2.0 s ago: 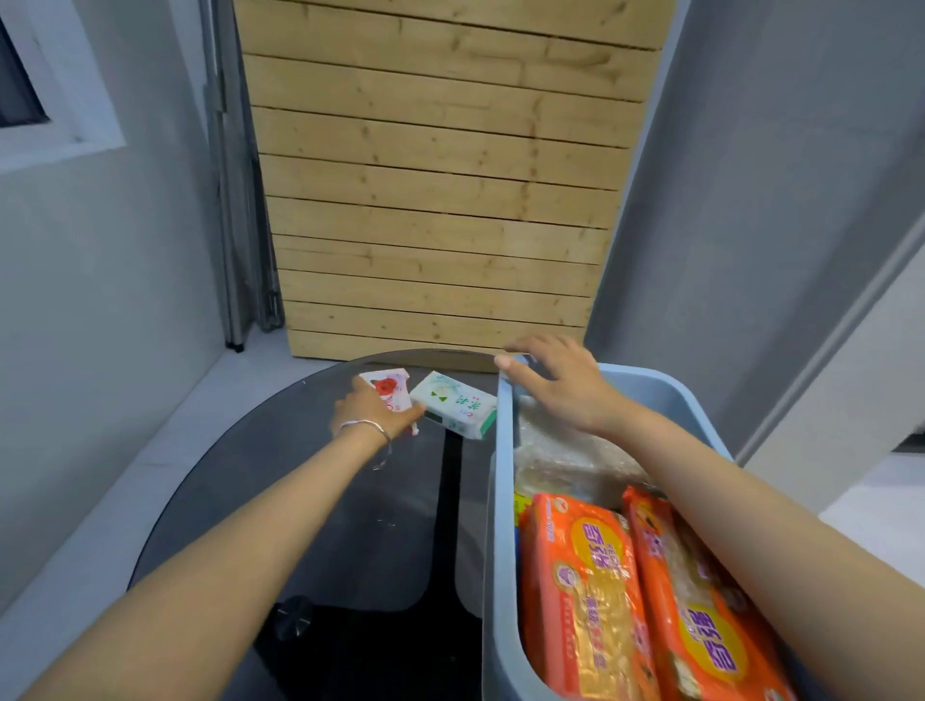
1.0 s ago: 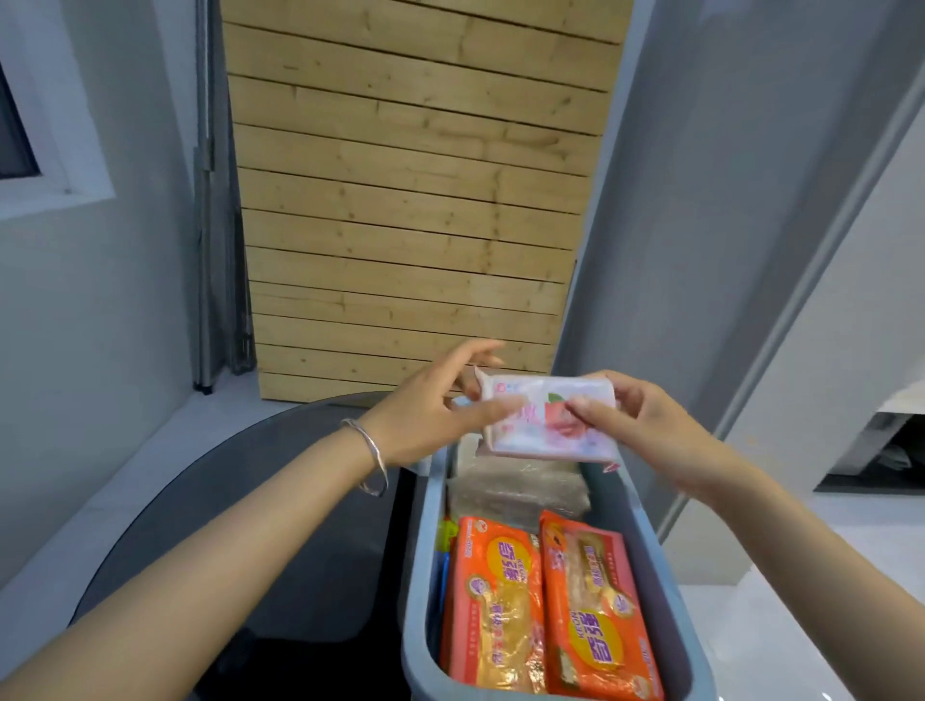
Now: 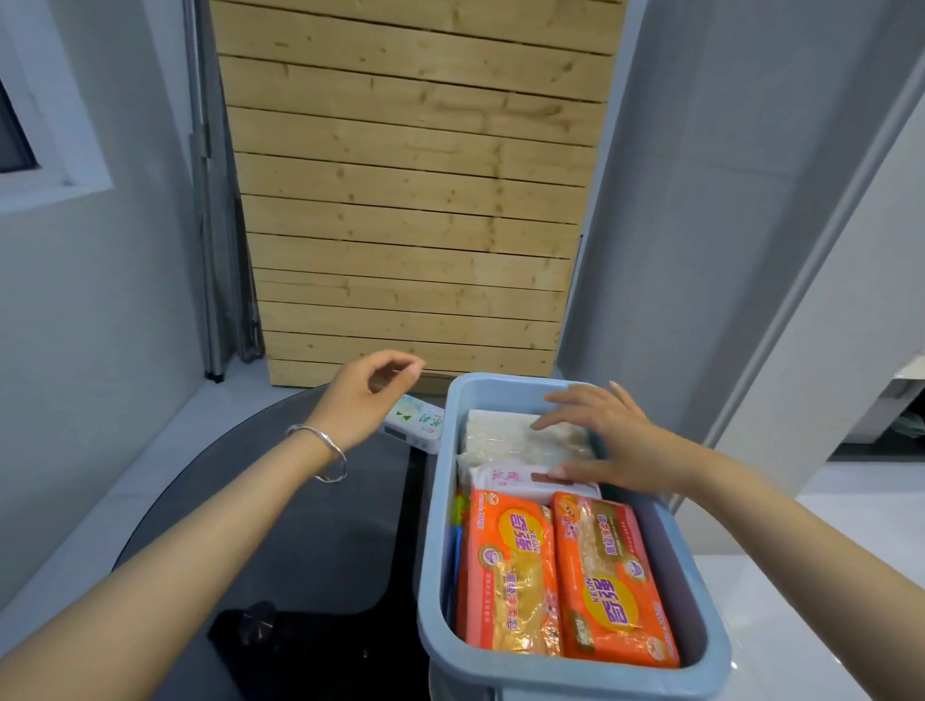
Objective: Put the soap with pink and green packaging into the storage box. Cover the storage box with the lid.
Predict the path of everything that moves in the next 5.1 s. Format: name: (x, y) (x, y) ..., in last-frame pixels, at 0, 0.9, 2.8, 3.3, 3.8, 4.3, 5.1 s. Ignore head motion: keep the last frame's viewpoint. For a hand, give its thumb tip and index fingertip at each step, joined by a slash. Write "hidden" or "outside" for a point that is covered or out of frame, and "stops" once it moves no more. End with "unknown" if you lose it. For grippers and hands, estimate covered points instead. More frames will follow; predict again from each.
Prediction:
pink and white soap pack: (532, 483) (301, 467) stops
green and white soap pack: (416, 422) (428, 428) (325, 413) stops
light blue storage box: (564, 542) (564, 542) hidden (385, 501) (313, 519) (302, 535) (302, 535)
white plastic box lid: hidden hidden hidden (566, 543) (566, 543) (566, 543) (609, 582)
left hand: (415, 367)/(425, 364) (424, 447)/(425, 398) unknown
right hand: (550, 472)/(532, 425) (519, 353)/(504, 365) unknown

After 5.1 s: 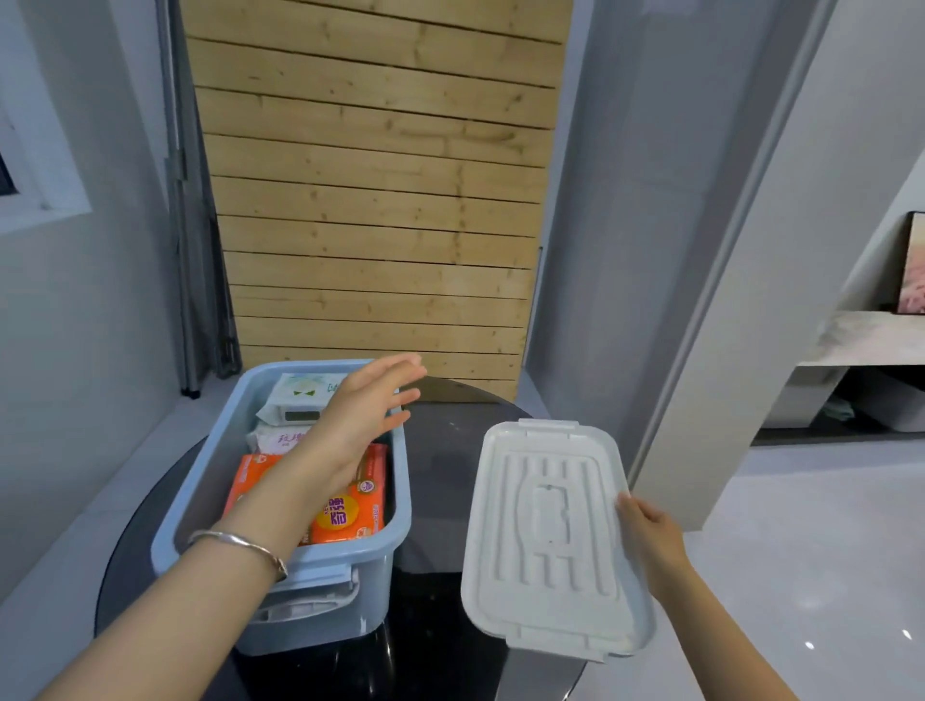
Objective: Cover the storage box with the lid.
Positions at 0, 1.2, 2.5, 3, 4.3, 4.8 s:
light blue storage box: (289, 506) (289, 506) (289, 587) (352, 544) (366, 468) (364, 474)
white plastic box lid: (555, 532) (150, 141) (305, 456) (346, 426) (370, 390) (368, 396)
left hand: (419, 360)/(427, 351) (108, 210)/(213, 204) (236, 442)/(258, 452) (281, 428)/(293, 427) (298, 400)/(264, 418) (258, 410)/(265, 407)
right hand: (619, 498)/(604, 507) (245, 264)/(225, 205) (388, 431)/(366, 443) (469, 427)/(423, 436) (477, 409)/(483, 386) (483, 389)/(481, 391)

